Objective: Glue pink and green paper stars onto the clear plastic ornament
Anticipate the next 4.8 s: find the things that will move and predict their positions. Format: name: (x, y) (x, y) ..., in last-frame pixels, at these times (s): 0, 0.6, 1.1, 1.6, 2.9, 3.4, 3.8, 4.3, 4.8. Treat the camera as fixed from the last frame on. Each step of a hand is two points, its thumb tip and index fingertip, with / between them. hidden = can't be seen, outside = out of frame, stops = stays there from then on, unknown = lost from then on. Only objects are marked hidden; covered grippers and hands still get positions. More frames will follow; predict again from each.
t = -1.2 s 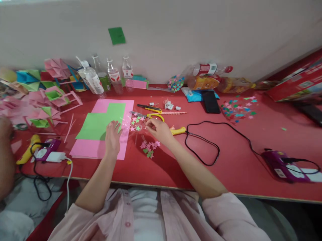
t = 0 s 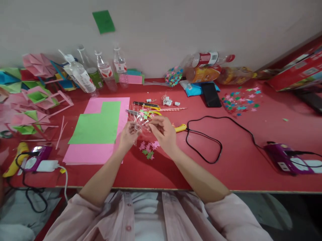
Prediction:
right hand: (151, 125)/(151, 119) (149, 128)/(147, 127) (150, 129)/(146, 129) (151, 130)/(150, 130) (145, 129)/(145, 128) (146, 130)/(148, 126) (145, 131)/(143, 131) (143, 132)/(143, 134) (145, 131)/(145, 126)

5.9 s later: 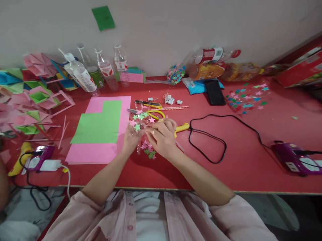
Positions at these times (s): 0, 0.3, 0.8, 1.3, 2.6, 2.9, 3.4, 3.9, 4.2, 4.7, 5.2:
yellow hot glue gun: (180, 128) (180, 128) (180, 128) (180, 128) (180, 128) (180, 128) (180, 128) (180, 128) (180, 128) (170, 130) (173, 123)
pink paper star: hidden hidden hidden hidden hidden hidden hidden (157, 143) (155, 142) (143, 134) (133, 127)
right hand: (147, 130)/(145, 132) (147, 130)/(146, 128) (152, 129)/(151, 128) (153, 119)/(154, 109) (153, 125)/(147, 119) (159, 120)/(156, 117) (154, 146)/(155, 147) (157, 138)/(157, 141) (156, 138)/(156, 142) (177, 130)/(170, 123) (172, 129)/(173, 122)

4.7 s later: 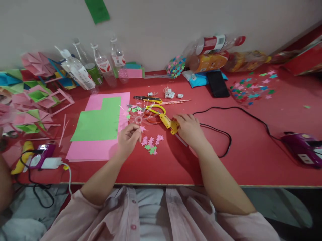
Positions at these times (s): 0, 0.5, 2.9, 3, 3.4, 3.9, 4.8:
yellow hot glue gun: (170, 124) (174, 114) (157, 130) (157, 130) (156, 130) (172, 115) (173, 112)
pink paper star: (142, 129) (132, 121) (134, 120) (134, 120) (134, 119) (133, 121) (144, 123)
left hand: (141, 129)/(140, 135) (129, 123)/(129, 127) (131, 123)/(133, 127) (131, 123)/(133, 127) (130, 123)/(133, 125) (130, 122)/(131, 126) (143, 124)/(141, 128)
right hand: (178, 124)/(171, 118) (173, 122)/(173, 115) (148, 134)/(156, 136) (148, 134)/(156, 137) (148, 134)/(158, 137) (173, 121)/(173, 118) (148, 126)/(147, 127)

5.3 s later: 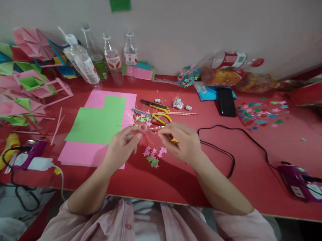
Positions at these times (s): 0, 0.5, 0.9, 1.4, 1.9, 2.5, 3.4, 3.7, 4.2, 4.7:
pink paper star: (155, 132) (149, 132) (148, 132) (147, 131) (146, 133) (145, 129) (148, 126) stops
right hand: (162, 132)/(158, 137) (152, 133)/(151, 134) (151, 132)/(151, 135) (151, 132)/(150, 133) stops

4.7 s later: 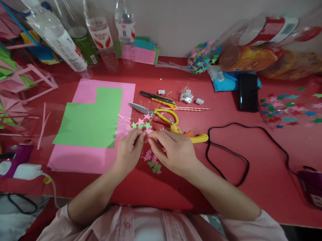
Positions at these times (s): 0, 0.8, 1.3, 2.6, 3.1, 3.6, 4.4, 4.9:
pink paper star: (148, 132) (146, 135) (147, 134) (149, 131) (145, 130) (141, 129) stops
left hand: (143, 133)/(144, 141) (144, 140)/(146, 137) (131, 129)/(137, 122) (126, 133)/(134, 125) (131, 132)/(137, 123) (130, 130)/(132, 116) (132, 132)/(133, 116) (136, 130)/(134, 117)
right hand: (151, 138)/(149, 137) (151, 139)/(148, 138) (155, 134)/(149, 130) (164, 133)/(156, 130) (157, 138)/(150, 134) (152, 136)/(144, 129) (141, 133)/(138, 129) (143, 134)/(140, 126)

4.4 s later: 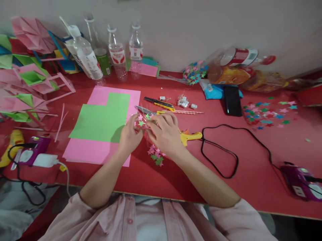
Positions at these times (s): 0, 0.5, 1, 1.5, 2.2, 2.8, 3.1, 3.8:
left hand: (140, 129)/(140, 115) (142, 127)/(141, 116) (142, 127)/(141, 117) (142, 128)/(142, 119) (139, 130)/(139, 115) (132, 121)/(130, 117) (128, 114)/(131, 122) (132, 113)/(133, 117)
right hand: (148, 127)/(146, 124) (150, 127)/(147, 121) (150, 127)/(145, 123) (150, 126)/(147, 129) (167, 125)/(161, 123) (180, 126)/(173, 124) (170, 133)/(166, 130) (159, 139)/(157, 135)

